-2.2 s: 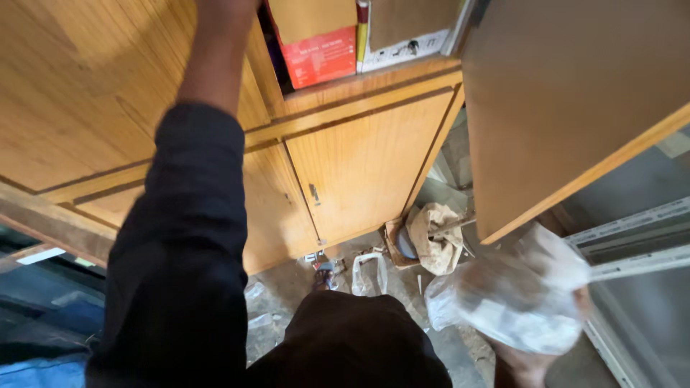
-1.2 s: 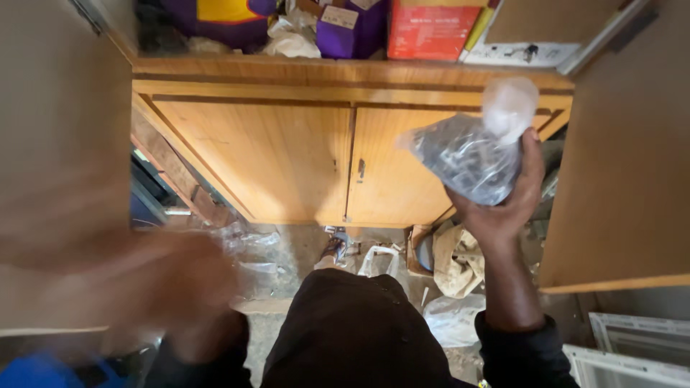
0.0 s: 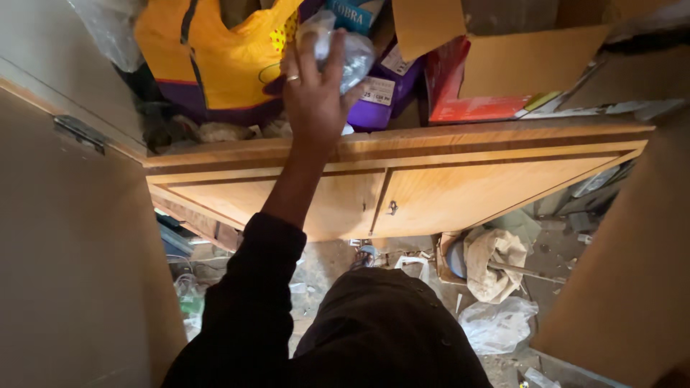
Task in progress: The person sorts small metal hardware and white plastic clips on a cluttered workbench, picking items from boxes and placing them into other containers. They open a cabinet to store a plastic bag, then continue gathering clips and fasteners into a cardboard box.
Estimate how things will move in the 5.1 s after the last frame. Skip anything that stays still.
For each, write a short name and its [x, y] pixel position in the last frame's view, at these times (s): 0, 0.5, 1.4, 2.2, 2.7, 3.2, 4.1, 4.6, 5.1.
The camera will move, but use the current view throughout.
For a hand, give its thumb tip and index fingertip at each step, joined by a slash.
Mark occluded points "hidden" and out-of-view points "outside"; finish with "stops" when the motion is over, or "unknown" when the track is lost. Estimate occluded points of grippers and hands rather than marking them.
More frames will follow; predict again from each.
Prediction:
wooden cabinet door: [75, 259] [75, 259] [156, 154] outside [215, 81] hidden hidden hidden hidden
wooden cabinet door with lock: [636, 269] [685, 282] outside outside hidden hidden hidden hidden hidden
left hand: [363, 83]/[336, 31] [334, 80]/[321, 51] [385, 287]/[491, 327] [406, 128]/[414, 91] [278, 333]/[263, 324] outside outside outside outside

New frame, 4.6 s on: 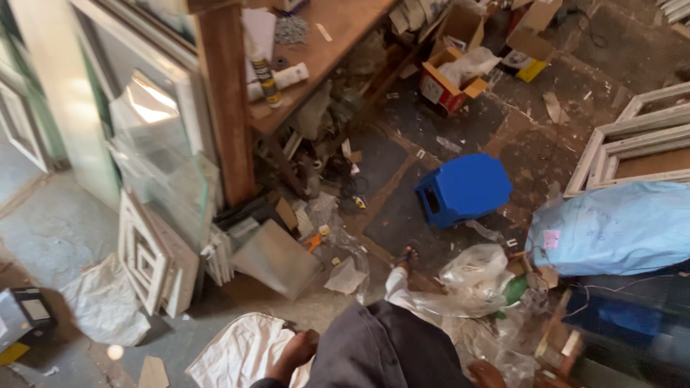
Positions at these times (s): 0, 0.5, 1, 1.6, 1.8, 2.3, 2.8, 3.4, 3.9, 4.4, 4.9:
left hand: [328, 338]/[327, 330] [357, 169]/[351, 169] [364, 174]/[352, 174] [374, 113]/[371, 114] [372, 113]/[368, 117] [404, 78]/[399, 81] [405, 72]/[399, 79] [388, 82]/[383, 87] [384, 75]/[378, 81] [404, 67]/[399, 72] [412, 67]/[408, 73]
right hand: [455, 336]/[450, 343] [484, 170]/[488, 168] outside outside outside outside outside outside outside outside outside

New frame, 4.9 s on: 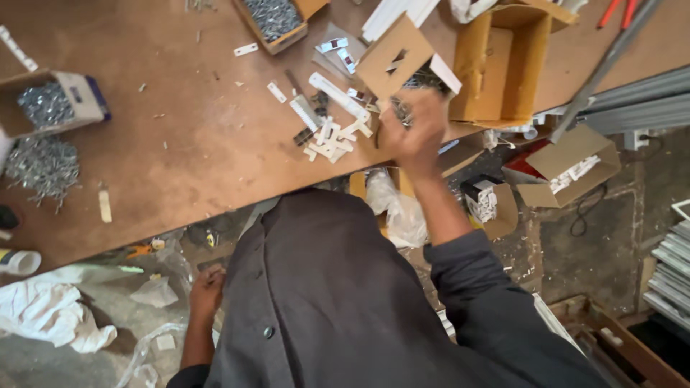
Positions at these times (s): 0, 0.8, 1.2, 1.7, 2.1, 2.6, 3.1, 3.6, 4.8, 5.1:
small white flip-lid screw box: [414, 75] [410, 89] [421, 85] [376, 94] [239, 144] [235, 146] [232, 154] [231, 155] [232, 162] [234, 177]
left hand: [224, 264]/[224, 258] [256, 207]/[252, 197] [249, 235]/[244, 220] [245, 220]/[238, 204] [234, 174]/[202, 157] [214, 157]/[185, 137] [236, 200]/[224, 174] [228, 193]/[220, 179] [224, 182]/[196, 170] [203, 185]/[193, 188]
right hand: [391, 106]/[400, 100] [438, 81]/[450, 49] [455, 65]/[454, 60] [421, 89]/[414, 77] [253, 157]/[254, 135] [260, 153]/[252, 136] [266, 178]/[248, 167] [267, 170]/[251, 163] outside outside

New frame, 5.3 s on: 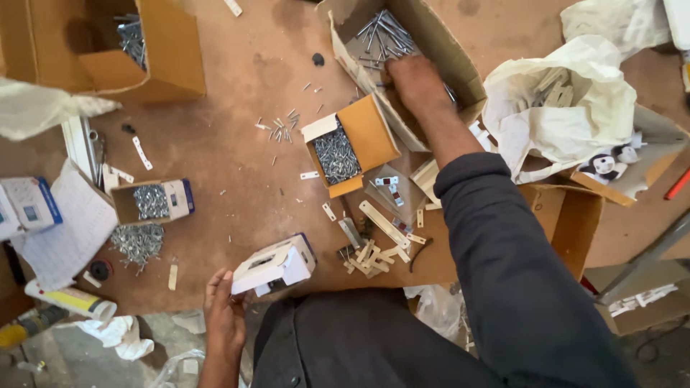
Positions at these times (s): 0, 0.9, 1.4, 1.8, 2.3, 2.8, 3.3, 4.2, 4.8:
handful of long screws: hidden hidden hidden hidden [377, 87] [542, 90] hidden hidden hidden
left hand: [229, 279]/[225, 273] [211, 271]/[236, 265] [212, 271]/[238, 264] [210, 269]/[237, 263] [212, 271]/[237, 264] [217, 273]/[241, 265] [222, 273]/[244, 263] [227, 273]/[247, 263] [227, 271]/[249, 261]
right hand: [396, 75]/[394, 74] [365, 72]/[367, 64] [369, 62]/[369, 61] [382, 83]/[381, 80] [378, 75]/[378, 72] [577, 23]/[561, 59] [393, 64]/[375, 38] [371, 38]/[385, 30] [374, 42]/[382, 24]

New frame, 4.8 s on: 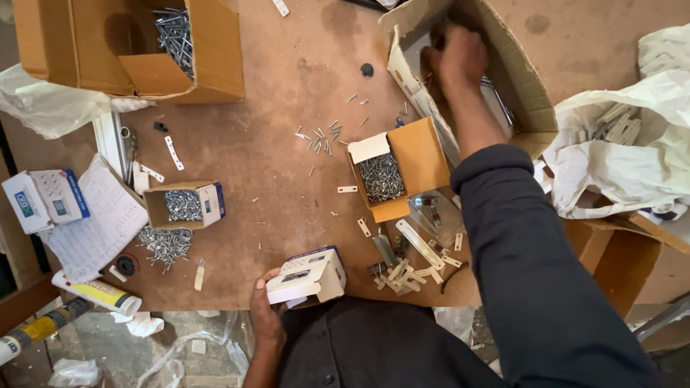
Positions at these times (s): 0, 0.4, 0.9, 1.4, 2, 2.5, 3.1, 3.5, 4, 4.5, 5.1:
small white flip-lid screw box: [307, 277] [308, 277] [311, 264] [310, 267] [320, 268] [324, 275] [314, 272] [313, 267] [315, 266] [313, 268] [321, 259]
handful of long screws: hidden hidden hidden [511, 146] [407, 301] [368, 319] [325, 280] [317, 270] [317, 270] hidden hidden
left hand: [258, 282]/[277, 270] [260, 282]/[279, 271] [269, 257]/[285, 250] [265, 261]/[287, 255] [301, 265]/[287, 246] [318, 279]/[321, 265] [301, 293]/[304, 276] [298, 293]/[299, 277] [286, 277]/[270, 263] [286, 252]/[270, 234] [310, 283]/[308, 265]
right hand: [426, 53]/[437, 33] [429, 58]/[442, 32] [418, 33]/[428, 19] [526, 129]/[534, 124] [417, 266]/[406, 273] [358, 289]/[350, 294] [323, 263]/[317, 250] [324, 270]/[321, 247] [355, 268]/[366, 245] [334, 288]/[333, 281] [353, 269]/[348, 257]

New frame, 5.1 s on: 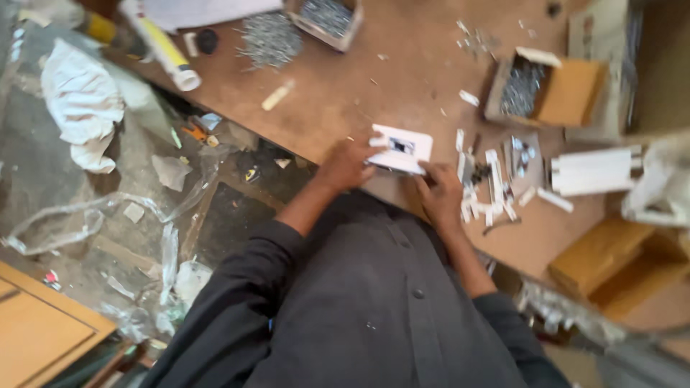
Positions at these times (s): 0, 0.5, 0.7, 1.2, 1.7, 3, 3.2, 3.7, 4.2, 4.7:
small white flip-lid screw box: [399, 151] [404, 146] [404, 150] [410, 156] [379, 142] outside stops
left hand: [372, 168]/[385, 149] [378, 165]/[379, 160] [380, 173]/[375, 164] [380, 170]/[405, 126] [360, 159]/[379, 128] [237, 17]/outside [323, 130]/[319, 107] [340, 189]/[341, 179] [328, 206]/[327, 196] [341, 192]/[341, 183]
right hand: [417, 177]/[421, 164] [421, 176]/[419, 168] [422, 179]/[423, 171] [411, 195]/[430, 177] [399, 222]/[408, 217] [390, 209]/[394, 208] [432, 191]/[435, 186] [448, 158]/[451, 153] [460, 119]/[489, 87] [571, 215]/[634, 215]

